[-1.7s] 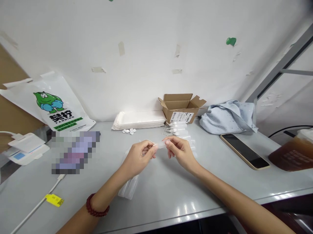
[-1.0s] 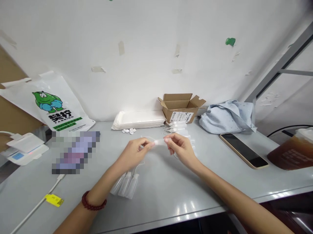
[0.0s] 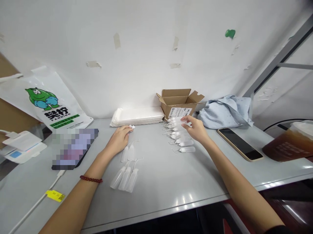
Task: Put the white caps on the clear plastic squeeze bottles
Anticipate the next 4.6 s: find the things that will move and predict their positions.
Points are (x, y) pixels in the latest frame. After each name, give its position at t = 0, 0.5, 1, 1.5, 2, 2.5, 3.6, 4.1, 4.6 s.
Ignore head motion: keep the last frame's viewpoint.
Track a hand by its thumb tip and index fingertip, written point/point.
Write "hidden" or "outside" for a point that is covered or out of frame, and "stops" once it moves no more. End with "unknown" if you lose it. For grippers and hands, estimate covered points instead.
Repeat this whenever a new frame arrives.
clear plastic squeeze bottle: (132, 181) (132, 181) (132, 181) (134, 180) (143, 168) (148, 161) (153, 144) (152, 144) (157, 146)
small white cap: hidden (130, 132) (133, 129) (139, 131) (140, 132) (146, 145) (145, 136) (147, 140) (150, 144)
left hand: (128, 134)/(134, 131) (129, 134)/(134, 133) (135, 130)/(134, 127) (142, 132)/(140, 129) (142, 133)/(140, 131) (149, 146)/(149, 145) (147, 138)/(147, 135) (149, 141)/(151, 143) (154, 143)/(152, 151)
right hand: (184, 125)/(181, 122) (185, 125)/(183, 122) (155, 156)/(151, 149) (137, 209)/(129, 186) (142, 183)/(141, 174) (146, 172)/(144, 164) (157, 150)/(153, 155) (158, 146)/(157, 147) (159, 143)/(162, 145)

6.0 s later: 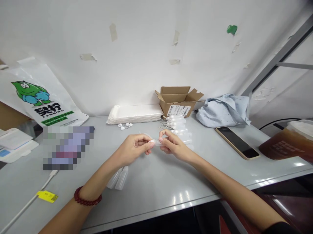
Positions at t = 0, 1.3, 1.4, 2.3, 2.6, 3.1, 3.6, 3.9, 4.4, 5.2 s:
clear plastic squeeze bottle: (158, 142) (158, 139) (158, 139) (178, 118) (181, 120) (182, 123) stops
clear plastic squeeze bottle: (122, 179) (122, 179) (122, 179) (122, 179) (122, 179) (122, 179) (122, 179) (122, 179) (123, 178) (136, 168)
small white cap: (153, 142) (152, 141) (152, 142) (172, 119) (174, 121) (175, 123) (175, 124) hidden hidden hidden
small white cap: hidden hidden hidden hidden hidden hidden (121, 126) (123, 131) (125, 130) (127, 130)
left hand: (156, 143)/(155, 148) (154, 137)/(152, 148) (155, 139)/(152, 150) (122, 128)/(127, 127) (123, 132)/(128, 129) (124, 132)/(128, 131) (122, 133)/(127, 132) (122, 132)/(126, 130) (125, 131)/(129, 129) (128, 130)/(132, 128)
right hand: (160, 138)/(162, 140) (161, 137)/(158, 139) (161, 137)/(158, 139) (180, 117)/(178, 115) (184, 120)/(181, 118) (185, 126)/(183, 123) (186, 122)/(185, 122) (157, 151)/(153, 148) (130, 201)/(120, 180) (134, 187)/(132, 175)

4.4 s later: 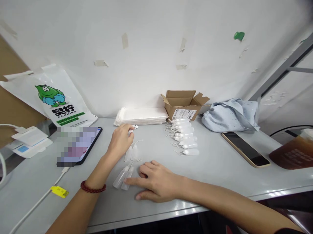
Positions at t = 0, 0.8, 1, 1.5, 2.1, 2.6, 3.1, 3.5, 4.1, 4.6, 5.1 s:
clear plastic squeeze bottle: (128, 179) (141, 169) (145, 165) (157, 146) (164, 146) (162, 146) (163, 147) (163, 148) (164, 149) (162, 141) (164, 143)
small white cap: (131, 131) (133, 132) (134, 131) (152, 138) (155, 140) (155, 140) (155, 139) (155, 141) (156, 142) (154, 140) (156, 143)
left hand: (130, 132)/(134, 130) (134, 132)/(138, 130) (135, 132)/(139, 129) (152, 138)/(150, 136) (156, 140)/(147, 136) (156, 139)/(149, 137) (157, 140)/(153, 131) (158, 142)/(157, 145) (158, 140)/(154, 149) (155, 136)/(154, 148) (160, 142)/(157, 148)
right hand: (135, 202)/(126, 180) (138, 188)/(137, 176) (142, 180)/(141, 170) (157, 155)/(154, 153) (164, 142)/(168, 143) (161, 145)/(167, 147) (162, 143)/(167, 144) (162, 142)/(166, 146) (163, 141)/(166, 145) (162, 143)/(163, 140) (168, 137)/(164, 142)

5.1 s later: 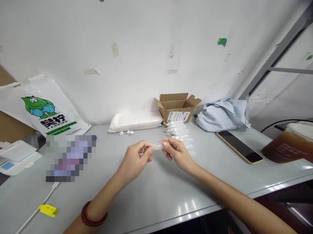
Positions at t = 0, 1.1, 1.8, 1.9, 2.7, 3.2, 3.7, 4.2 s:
clear plastic squeeze bottle: (159, 148) (160, 147) (176, 129) (178, 130) (184, 137) (184, 139) stops
small white cap: (152, 148) (154, 149) (170, 130) (172, 130) (177, 137) (177, 139) hidden hidden
left hand: (156, 147)/(153, 154) (156, 146)/(152, 158) (123, 136)/(126, 135) (120, 136)/(125, 133) (123, 139)/(124, 139) (123, 139)/(124, 140) (120, 140)/(122, 140) (124, 138)/(126, 133)
right hand: (163, 141)/(160, 146) (163, 143)/(158, 143) (175, 128)/(174, 129) (178, 128)/(176, 127) (184, 138)/(185, 136) (186, 140)/(185, 138) (161, 149)/(159, 148) (115, 199)/(115, 184)

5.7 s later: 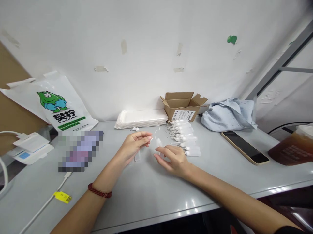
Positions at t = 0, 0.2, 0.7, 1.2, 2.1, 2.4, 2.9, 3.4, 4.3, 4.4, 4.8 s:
small white cap: (151, 138) (151, 136) (153, 140) (152, 140) (152, 143) (152, 144) (153, 143) (154, 139) (156, 145) stops
left hand: (152, 137)/(153, 135) (153, 138)/(154, 136) (154, 141)/(153, 138) (155, 141)/(154, 136) (155, 139)/(152, 137) (156, 140)/(153, 140) (156, 139)/(152, 137) (154, 135)/(153, 145) (160, 145)/(157, 152) (161, 146)/(159, 151) (159, 142)/(157, 153)
right hand: (157, 155)/(155, 152) (157, 159)/(153, 157) (162, 143)/(161, 145) (165, 137)/(162, 142) (160, 144)/(159, 147) (161, 144)/(161, 144) (161, 144)/(158, 144) (162, 142)/(158, 142) (165, 138)/(164, 146) (166, 136)/(166, 145) (166, 136)/(165, 144)

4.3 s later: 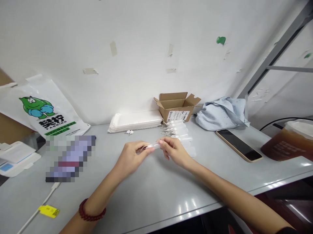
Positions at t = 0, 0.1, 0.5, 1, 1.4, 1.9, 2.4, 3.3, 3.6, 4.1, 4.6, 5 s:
clear plastic squeeze bottle: (156, 146) (156, 147) (156, 145) (159, 147) (179, 122) (186, 134) (185, 144) (188, 148) (187, 148) (184, 146) stops
clear plastic squeeze bottle: (132, 159) (132, 159) (132, 159) (132, 159) (132, 159) (132, 159) (132, 159) (132, 159) (132, 159) (132, 159) (129, 158) (149, 146)
small white cap: (150, 148) (150, 148) (150, 147) (153, 150) (173, 123) (178, 137) (179, 146) (182, 150) (180, 149) hidden hidden hidden
small white cap: hidden hidden hidden hidden (131, 132) hidden hidden (131, 136) (130, 136) (129, 135) (127, 133) (139, 138)
left hand: (154, 147)/(151, 155) (155, 148)/(153, 153) (153, 144)/(151, 156) (157, 151)/(155, 157) (130, 133)/(134, 132) (131, 135)/(135, 133) (131, 137)/(135, 137) (129, 138)/(134, 137) (130, 137)/(133, 135) (131, 135)/(133, 133) (129, 132)/(130, 130) (140, 139)/(141, 136)
right hand: (158, 140)/(158, 148) (160, 138)/(161, 147) (160, 138)/(160, 146) (159, 137)/(165, 147) (185, 119)/(182, 123) (192, 137)/(189, 135) (191, 145)/(188, 141) (193, 150)/(192, 145) (189, 148)/(191, 146) (180, 143)/(183, 142) (127, 165)/(130, 160) (148, 154)/(148, 151)

